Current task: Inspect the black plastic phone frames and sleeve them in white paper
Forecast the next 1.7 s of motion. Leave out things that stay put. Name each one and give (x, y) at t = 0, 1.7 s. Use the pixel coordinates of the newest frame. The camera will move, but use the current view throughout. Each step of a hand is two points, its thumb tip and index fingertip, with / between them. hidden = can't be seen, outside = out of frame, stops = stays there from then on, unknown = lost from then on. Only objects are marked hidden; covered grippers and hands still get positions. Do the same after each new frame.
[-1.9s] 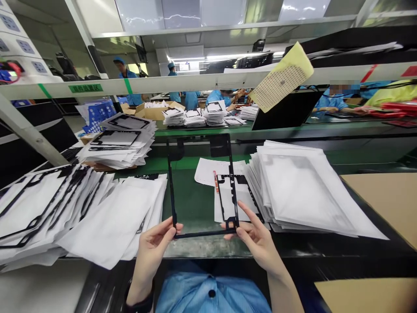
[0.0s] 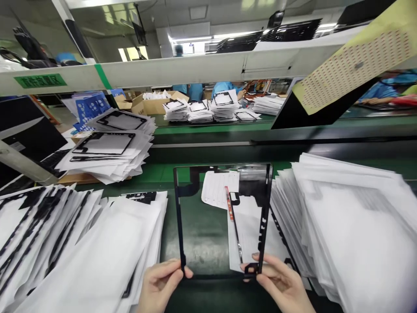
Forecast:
left hand: (185, 268)/(189, 266) outside

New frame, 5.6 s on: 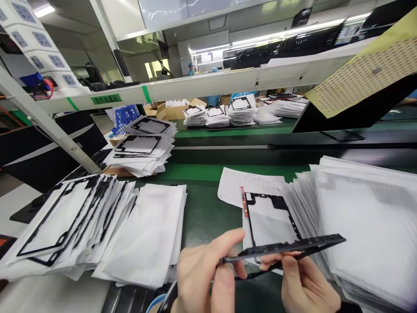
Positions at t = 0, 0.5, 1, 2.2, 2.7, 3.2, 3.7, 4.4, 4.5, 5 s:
black plastic frame: (280, 254) (275, 258) (274, 260) (232, 258) (217, 256) (210, 257) (230, 229) (255, 220) (258, 222) (271, 227)
left hand: (220, 258)/(239, 234) (241, 264)/(253, 239) unknown
right hand: (284, 252)/(274, 257) (272, 250)/(263, 249) (271, 249)/(263, 249) (270, 262)/(257, 254) outside/(297, 287) outside/(279, 291) (289, 211)/(275, 235) (366, 296)/(301, 219) (373, 304)/(304, 221) outside/(312, 224)

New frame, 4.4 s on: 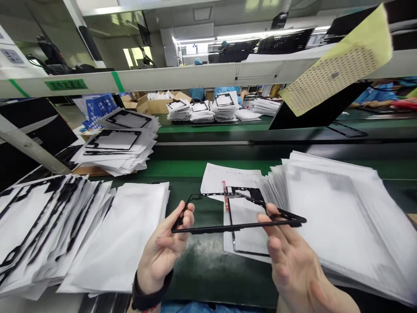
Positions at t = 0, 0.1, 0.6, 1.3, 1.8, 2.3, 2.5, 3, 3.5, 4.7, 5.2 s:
black plastic frame: (231, 214) (234, 215) (243, 221) (194, 220) (214, 212) (219, 217) (209, 216) (216, 192) (210, 194) (128, 216) (120, 232)
left hand: (181, 209)/(184, 204) (181, 214)/(182, 207) (179, 224)/(181, 212) (174, 228)/(179, 222) (165, 224)/(161, 206) (170, 221)/(165, 208) (170, 208)/(167, 207) (186, 222)/(184, 214) (186, 223)/(185, 218) (99, 241)/(98, 242) (112, 241)/(112, 235)
right hand: (318, 276)/(271, 210) (323, 280)/(274, 211) (358, 298)/(281, 212) (269, 211)/(235, 201) (310, 227)/(244, 212) (354, 267)/(252, 219) (305, 255)/(238, 234) (245, 231)/(233, 225) (242, 227)/(231, 216) unknown

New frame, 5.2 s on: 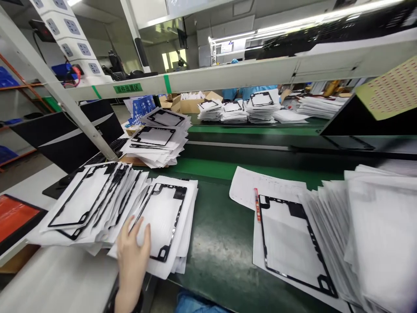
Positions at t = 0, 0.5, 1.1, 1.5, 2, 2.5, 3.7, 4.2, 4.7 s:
black plastic frame: hidden (276, 231) (278, 229) (279, 258) (330, 283) (286, 263) (275, 276) (332, 283) (334, 279)
white paper sleeve: (388, 235) (278, 228) (178, 210) (171, 214) (159, 224) stops
left hand: (151, 226)/(149, 220) (245, 231)/(238, 214) (151, 224)/(146, 222) unknown

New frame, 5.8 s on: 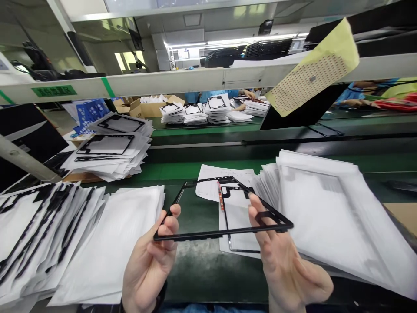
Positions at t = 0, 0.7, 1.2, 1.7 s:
black plastic frame: (218, 211) (226, 207) (200, 213) (191, 215)
left hand: (170, 222)/(169, 207) (178, 224)/(173, 216) (176, 229)/(177, 226) (173, 226)/(181, 234)
right hand: (297, 246)/(257, 201) (296, 228)/(255, 195) (265, 205)/(230, 192) (250, 198)/(217, 196)

